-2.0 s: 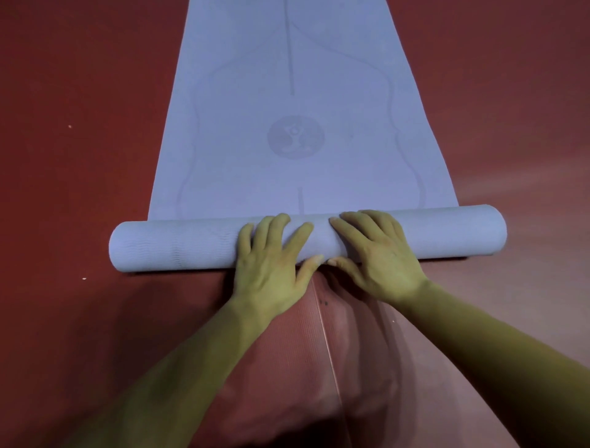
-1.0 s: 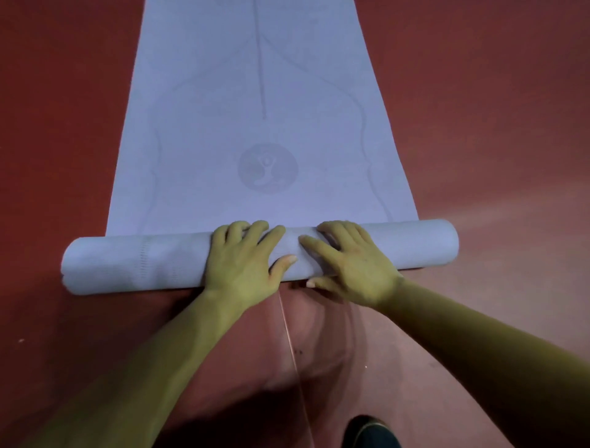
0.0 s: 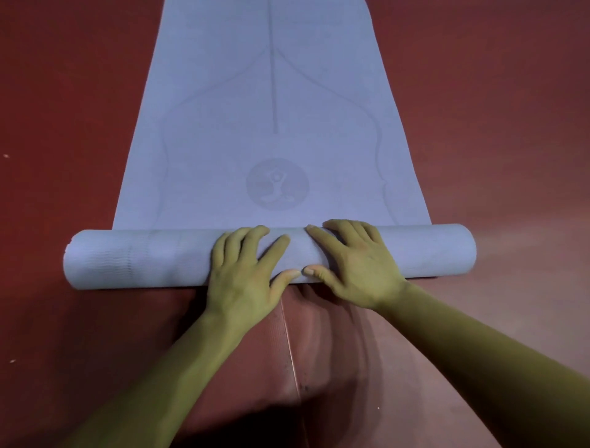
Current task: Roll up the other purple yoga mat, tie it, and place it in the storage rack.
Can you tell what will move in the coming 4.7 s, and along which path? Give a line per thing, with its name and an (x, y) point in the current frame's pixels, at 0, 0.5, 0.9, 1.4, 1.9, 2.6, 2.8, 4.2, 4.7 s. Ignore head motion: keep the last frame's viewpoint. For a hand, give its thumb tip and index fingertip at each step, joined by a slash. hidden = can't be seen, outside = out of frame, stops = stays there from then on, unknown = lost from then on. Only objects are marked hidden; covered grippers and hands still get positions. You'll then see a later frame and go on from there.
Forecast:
purple yoga mat: (272, 164) (271, 155) (273, 149) (274, 139) (272, 132) (282, 105) (289, 94) (281, 64) (278, 56)
left hand: (289, 262)/(276, 236) (291, 252)/(275, 222) (288, 229)/(273, 205) (287, 218)/(274, 195) (283, 212)/(274, 187) (288, 173)/(277, 159) (290, 179)/(277, 155) (288, 146)/(279, 127) (286, 127)/(274, 107)
right hand: (310, 261)/(316, 225) (307, 245)/(314, 219) (312, 240)/(322, 213) (304, 226)/(322, 200) (302, 213)/(323, 183) (311, 200)/(324, 168) (312, 183)/(322, 157) (305, 150)/(315, 124) (301, 138)/(314, 114)

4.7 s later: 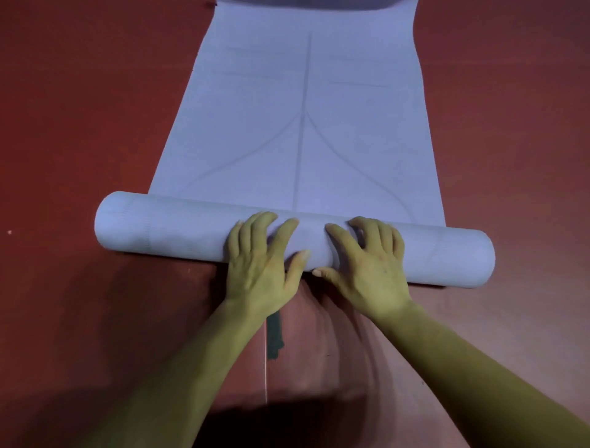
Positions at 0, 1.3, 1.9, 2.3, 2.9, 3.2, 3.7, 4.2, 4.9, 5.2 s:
purple yoga mat: (300, 162) (300, 116) (302, 106) (304, 97) (307, 87) (309, 84) (315, 74) (323, 59) (308, 49) (306, 44)
left hand: (299, 246)/(288, 219) (303, 200)/(284, 179) (301, 182)/(286, 162) (304, 159)/(288, 140) (301, 152)/(288, 129) (304, 153)/(290, 129) (312, 133)/(300, 117) (320, 128)/(308, 103) (321, 113)/(306, 91) (322, 100)/(306, 78)
right hand: (316, 262)/(336, 227) (320, 214)/(332, 180) (316, 202)/(334, 167) (317, 188)/(333, 154) (320, 173)/(335, 140) (319, 168)/(336, 134) (325, 159)/(341, 123) (337, 132)/(344, 109) (337, 123)/(348, 96) (334, 119)/(345, 94)

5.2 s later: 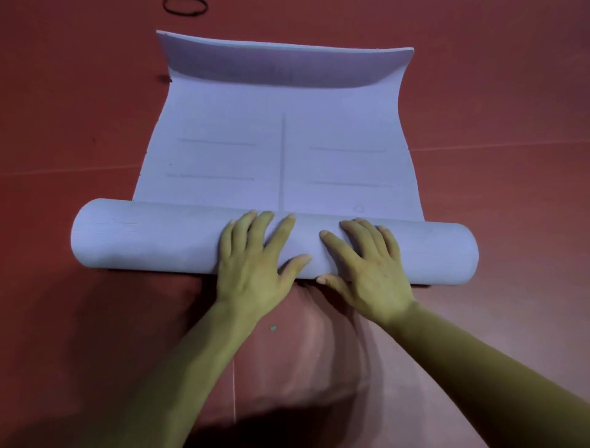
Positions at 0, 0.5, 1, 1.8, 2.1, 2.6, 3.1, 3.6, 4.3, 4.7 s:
purple yoga mat: (279, 177) (273, 160) (275, 149) (280, 138) (282, 134) (287, 123) (295, 115) (295, 106) (289, 95) (290, 95)
left hand: (303, 251)/(281, 217) (296, 238)/(278, 200) (294, 214)/(274, 185) (278, 200)/(266, 171) (279, 186)/(263, 158) (279, 158)/(265, 136) (277, 150)/(268, 128) (279, 132)/(270, 114) (287, 114)/(276, 99) (289, 123)/(280, 99)
right hand: (320, 270)/(332, 230) (311, 251)/(326, 209) (308, 235)/(321, 199) (302, 203)/(319, 171) (299, 200)/(315, 167) (298, 179)/(312, 149) (299, 169)/(310, 138) (302, 144)/(312, 116) (300, 137)/(315, 107) (301, 131)/(317, 102)

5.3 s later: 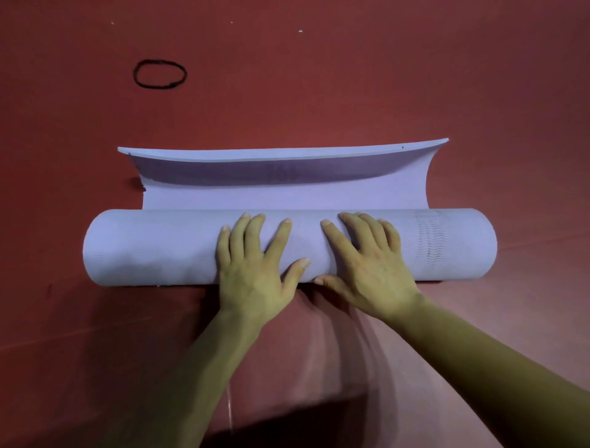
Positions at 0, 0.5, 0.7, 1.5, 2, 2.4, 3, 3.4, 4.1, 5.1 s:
purple yoga mat: (293, 224) (289, 213) (284, 205) (291, 196) (293, 186) (292, 180) (296, 185) stops
left hand: (298, 252)/(279, 220) (295, 230)/(275, 205) (296, 207)/(275, 188) (293, 205)/(279, 188) (297, 180)/(279, 172) (297, 172)/(282, 165) (292, 183)/(280, 172) (290, 175)/(279, 165) (290, 170)/(279, 165) (292, 164)/(280, 154)
right hand: (316, 272)/(335, 220) (313, 252)/(335, 203) (313, 245)/(332, 200) (312, 228)/(327, 184) (309, 190)/(327, 161) (308, 177)/(331, 150) (302, 185)/(326, 150) (311, 157)/(316, 153) (319, 147)/(333, 168) (319, 177)/(338, 158)

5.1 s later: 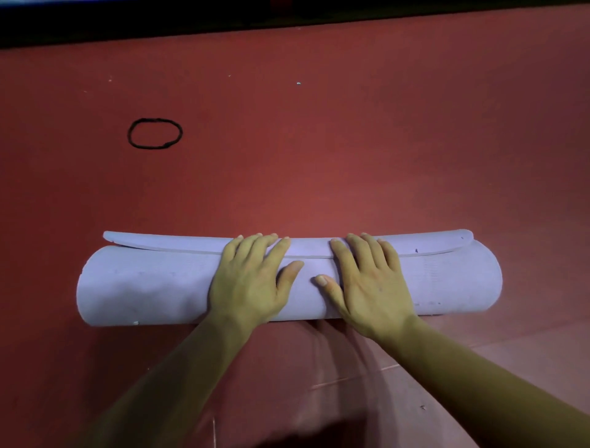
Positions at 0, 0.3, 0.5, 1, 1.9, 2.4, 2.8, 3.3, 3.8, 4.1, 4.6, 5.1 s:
purple yoga mat: (297, 279) (296, 285) (296, 291) (298, 301) (310, 296) (309, 291) (332, 151) hidden hidden hidden hidden outside
left hand: (292, 256)/(279, 237) (299, 279)/(297, 248) (305, 287)/(296, 261) (402, 261)/(403, 249) (442, 272)/(461, 249) (469, 267)/(475, 239) (488, 21)/outside unknown
right hand: (323, 270)/(344, 241) (326, 279)/(348, 253) (327, 317)/(358, 264) (367, 323)/(385, 300) (472, 285)/(479, 326) (476, 268)/(482, 313) (475, 62)/(525, 132) unknown

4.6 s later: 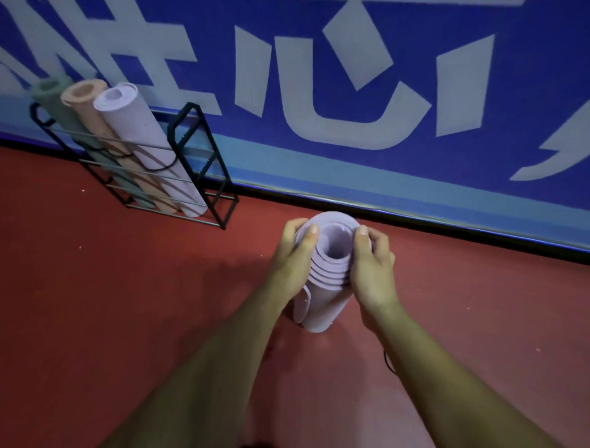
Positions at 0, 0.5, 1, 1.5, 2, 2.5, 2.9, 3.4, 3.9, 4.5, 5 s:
purple yoga mat: (325, 272) (328, 280) (323, 282) (327, 283) (323, 277) (322, 269) (319, 269) (320, 268) (319, 268) (287, 255) (287, 255)
left hand: (319, 228)/(316, 227) (303, 218)/(306, 228) (301, 222)/(303, 223) (309, 223)/(304, 225) (284, 220)/(292, 233) (283, 215)/(296, 225) (297, 225)/(285, 219) (300, 228)/(279, 217) (295, 224)/(278, 214) (427, 253)/(417, 229) (420, 346)/(406, 323)
right hand: (361, 230)/(355, 230) (336, 227)/(336, 230) (329, 220)/(335, 239) (325, 221)/(336, 224) (325, 227)/(341, 218) (340, 233)/(357, 228) (316, 233)/(341, 218) (322, 234)/(343, 222) (326, 232)/(349, 221) (425, 264)/(445, 253) (441, 359)/(449, 350)

